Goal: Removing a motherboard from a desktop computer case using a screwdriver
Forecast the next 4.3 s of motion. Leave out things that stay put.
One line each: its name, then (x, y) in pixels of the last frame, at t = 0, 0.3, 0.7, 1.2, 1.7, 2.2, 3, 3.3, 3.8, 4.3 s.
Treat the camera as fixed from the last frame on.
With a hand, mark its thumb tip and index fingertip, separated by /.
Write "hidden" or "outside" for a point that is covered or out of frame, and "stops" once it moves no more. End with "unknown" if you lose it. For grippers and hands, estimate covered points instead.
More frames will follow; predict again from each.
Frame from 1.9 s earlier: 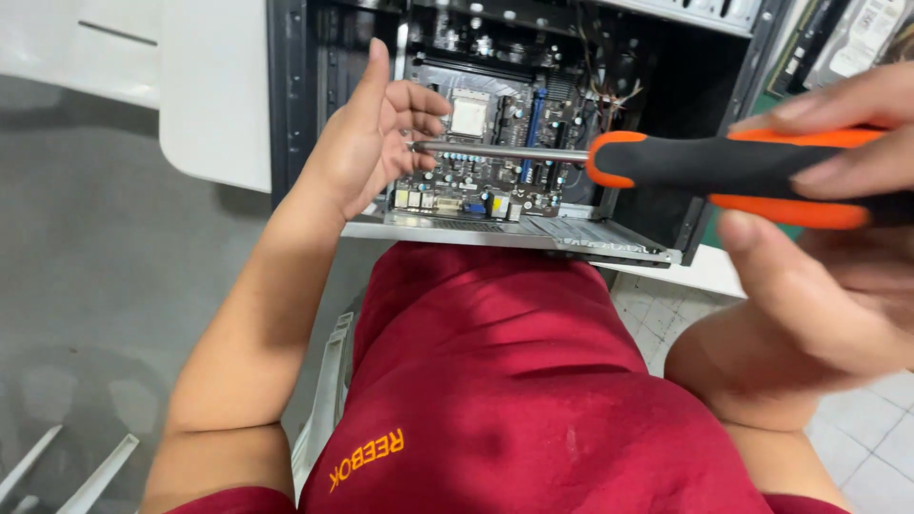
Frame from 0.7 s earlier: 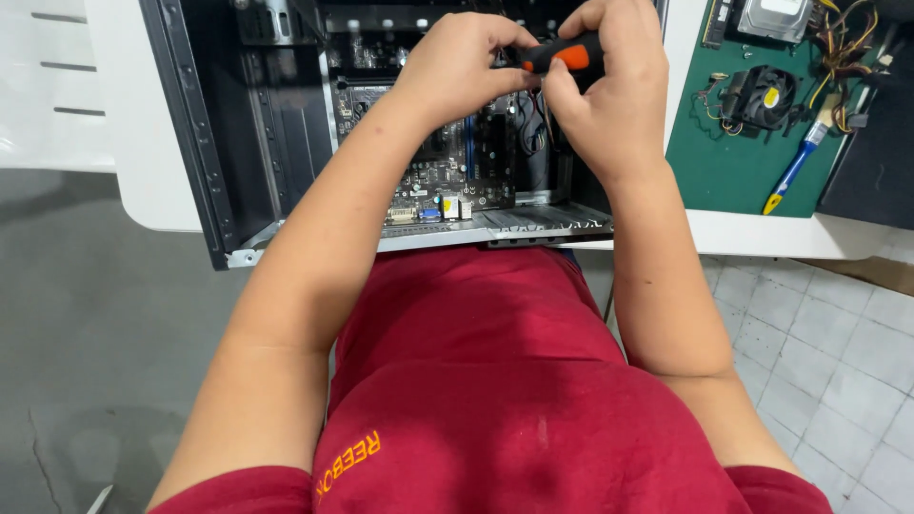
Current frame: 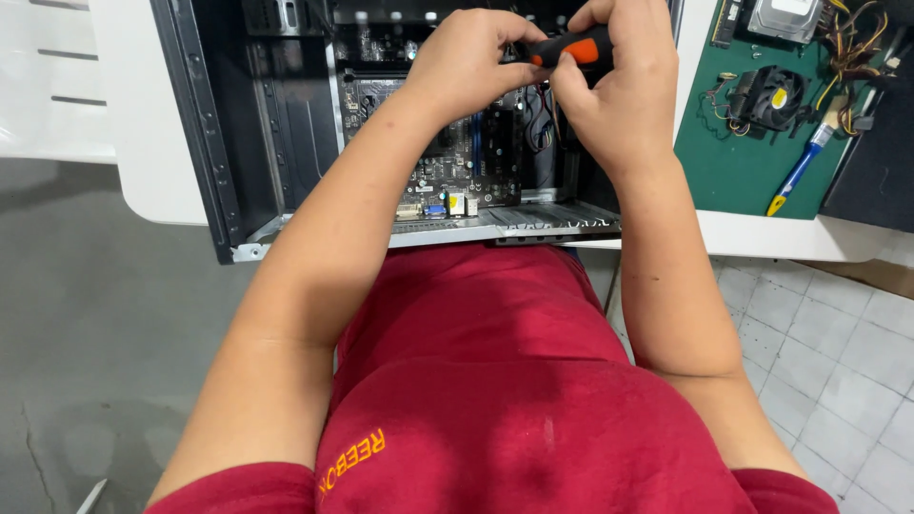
orange and black screwdriver: (563, 51) (562, 51) (557, 50) (551, 47) (547, 51) (542, 83) (544, 61) (548, 62) (549, 59) (537, 68)
left hand: (545, 73)/(546, 55) (545, 75)/(545, 52) (540, 74)/(543, 49) (541, 70)/(540, 47) (539, 73)/(539, 49) (545, 93)/(521, 78) (527, 85)/(531, 51) (522, 88)/(535, 56) (527, 87)/(533, 55) (534, 91)/(523, 80)
right hand: (573, 56)/(584, 34) (573, 59)/(581, 34) (566, 61)/(576, 31) (563, 57)/(572, 32) (558, 62)/(567, 39) (571, 93)/(533, 73) (536, 83)/(547, 44) (543, 85)/(553, 47) (538, 80)/(566, 38) (555, 93)/(536, 50)

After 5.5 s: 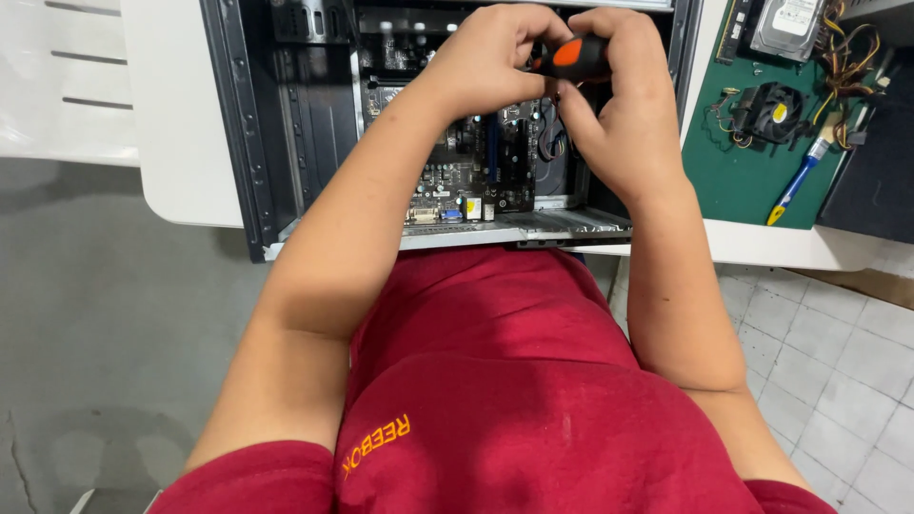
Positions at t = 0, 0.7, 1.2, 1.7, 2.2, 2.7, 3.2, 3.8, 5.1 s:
orange and black screwdriver: (567, 57) (570, 62) (572, 64) (578, 65) (720, 101) (700, 109) (456, 51) (392, 7) (372, 22)
left hand: (552, 93)/(572, 62) (536, 89)/(564, 70) (546, 96)/(545, 61) (551, 95)/(554, 58) (515, 30)/(508, 76) (508, 14)/(478, 68) (416, 104)/(395, 67) (395, 54)/(372, 75) (364, 57)/(376, 55)
right hand: (568, 86)/(578, 30) (578, 94)/(580, 36) (558, 85)/(591, 41) (573, 85)/(592, 38) (752, 110)/(820, 62) (726, 136)/(814, 96) (457, 63)/(477, 11) (380, 30)/(387, 7) (362, 36)/(366, 18)

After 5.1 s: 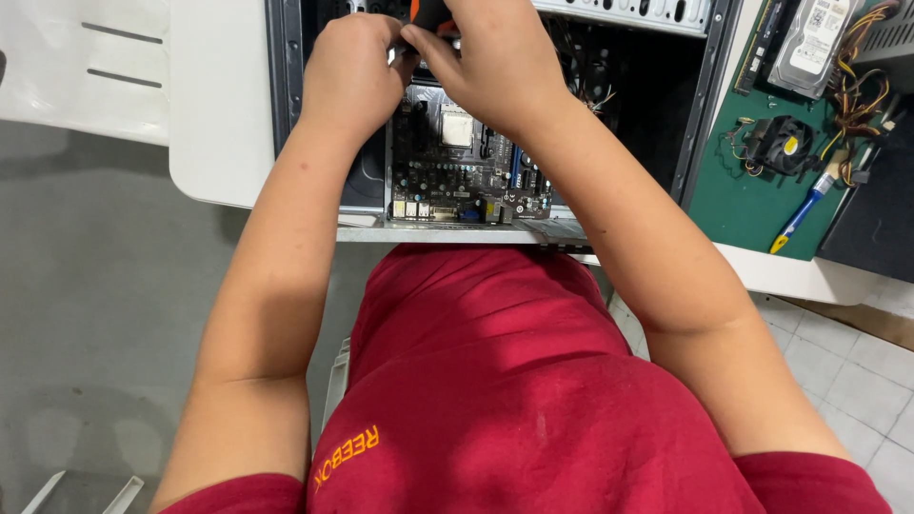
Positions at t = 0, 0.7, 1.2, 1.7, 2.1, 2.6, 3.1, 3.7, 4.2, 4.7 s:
orange and black screwdriver: (426, 17) (432, 46) (428, 37) (420, 46) (414, 41) (426, 43) (423, 38) (423, 36) (416, 31) (426, 24)
left hand: (406, 52)/(416, 52) (399, 68)/(393, 75) (400, 61)/(425, 50) (406, 59)/(374, 62) (418, 61)/(398, 53) (417, 69)/(394, 51) (399, 63)/(406, 44) (405, 62)/(407, 51) (408, 63)/(404, 42) (410, 62)/(420, 35)
right hand: (414, 31)/(420, 13) (428, 64)/(422, 47) (427, 51)/(424, 7) (450, 60)/(403, 49) (426, 70)/(410, 40) (442, 59)/(419, 30) (416, 72)/(410, 29) (424, 66)/(403, 32) (425, 61)/(418, 20) (432, 50)/(421, 19)

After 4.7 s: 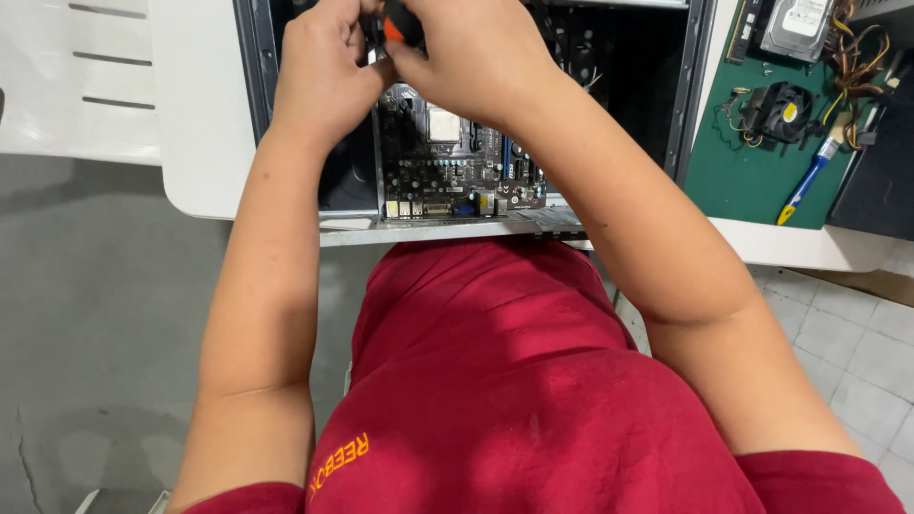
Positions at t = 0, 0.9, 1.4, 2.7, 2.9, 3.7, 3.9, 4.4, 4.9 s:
orange and black screwdriver: (397, 26) (387, 37) (382, 36) (401, 16) (447, 7) (561, 46) (543, 56) (539, 68) (547, 56)
left hand: (387, 65)/(393, 36) (393, 63)/(388, 43) (386, 54)/(379, 39) (414, 51)/(378, 31) (364, 6)/(384, 38) (376, 81)/(366, 78) (369, 82)/(368, 79) (377, 82)/(355, 76) (383, 85)/(361, 84)
right hand: (405, 51)/(391, 21) (416, 59)/(382, 22) (390, 61)/(383, 23) (401, 49)/outside (444, 19)/outside (624, 47)/(647, 27) (602, 54)/(628, 34) (584, 66)/(610, 38) (584, 61)/(608, 31)

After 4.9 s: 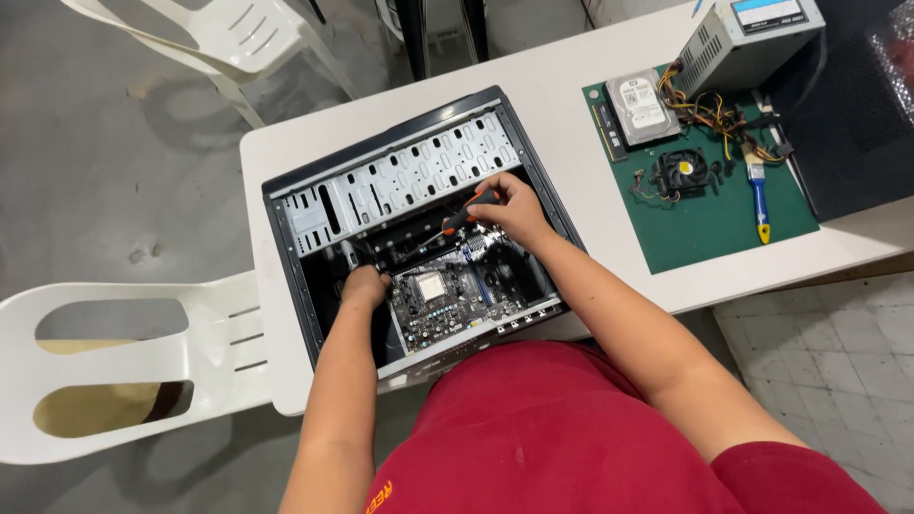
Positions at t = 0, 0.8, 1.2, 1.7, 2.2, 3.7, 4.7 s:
orange and black screwdriver: (460, 217) (486, 158) (630, 162) (607, 213) stops
left hand: (385, 277)/(375, 283) (385, 248)/(391, 246) (396, 265)/(400, 268) (489, 224)/(498, 225) (638, 175)/(636, 180) (643, 170)/(642, 162) (648, 152)/(646, 142)
right hand: (466, 211)/(474, 191) (537, 155)/(520, 154) (661, 183)/(661, 173) (609, 249)/(609, 223) (716, 213)/(712, 196) (755, 215)/(754, 197) (757, 213)/(758, 200)

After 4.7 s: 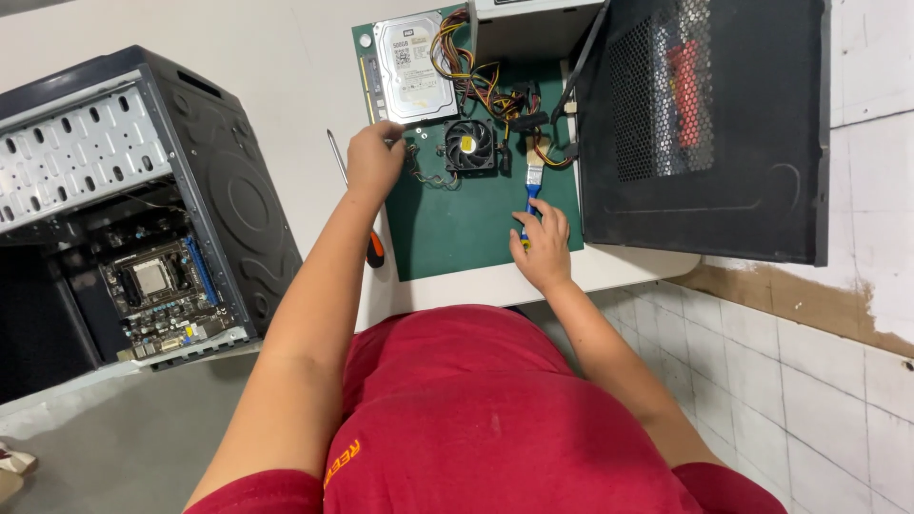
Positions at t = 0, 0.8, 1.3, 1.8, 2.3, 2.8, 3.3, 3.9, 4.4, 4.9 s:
blue and yellow paintbrush: (533, 190) (533, 190) (533, 190) (531, 197) (530, 214) (495, 216) (401, 192) (374, 195) (349, 198) (349, 198)
left hand: (399, 143)/(400, 129) (406, 140)/(406, 135) (410, 138)/(400, 138) (402, 137)/(393, 133) (470, 185)/(462, 120) (480, 191)/(460, 166) (363, 261)/(338, 231) (67, 271)/(76, 258) (155, 286)/(107, 257) (108, 284)/(98, 280)
right hand: (514, 230)/(516, 216) (514, 231)/(515, 218) (514, 231)/(515, 218) (520, 230)/(531, 207) (527, 257)/(528, 241) (495, 258)/(498, 237) (412, 227)/(413, 215) (231, 245)/(207, 209) (220, 243)/(240, 231) (193, 293)/(232, 281)

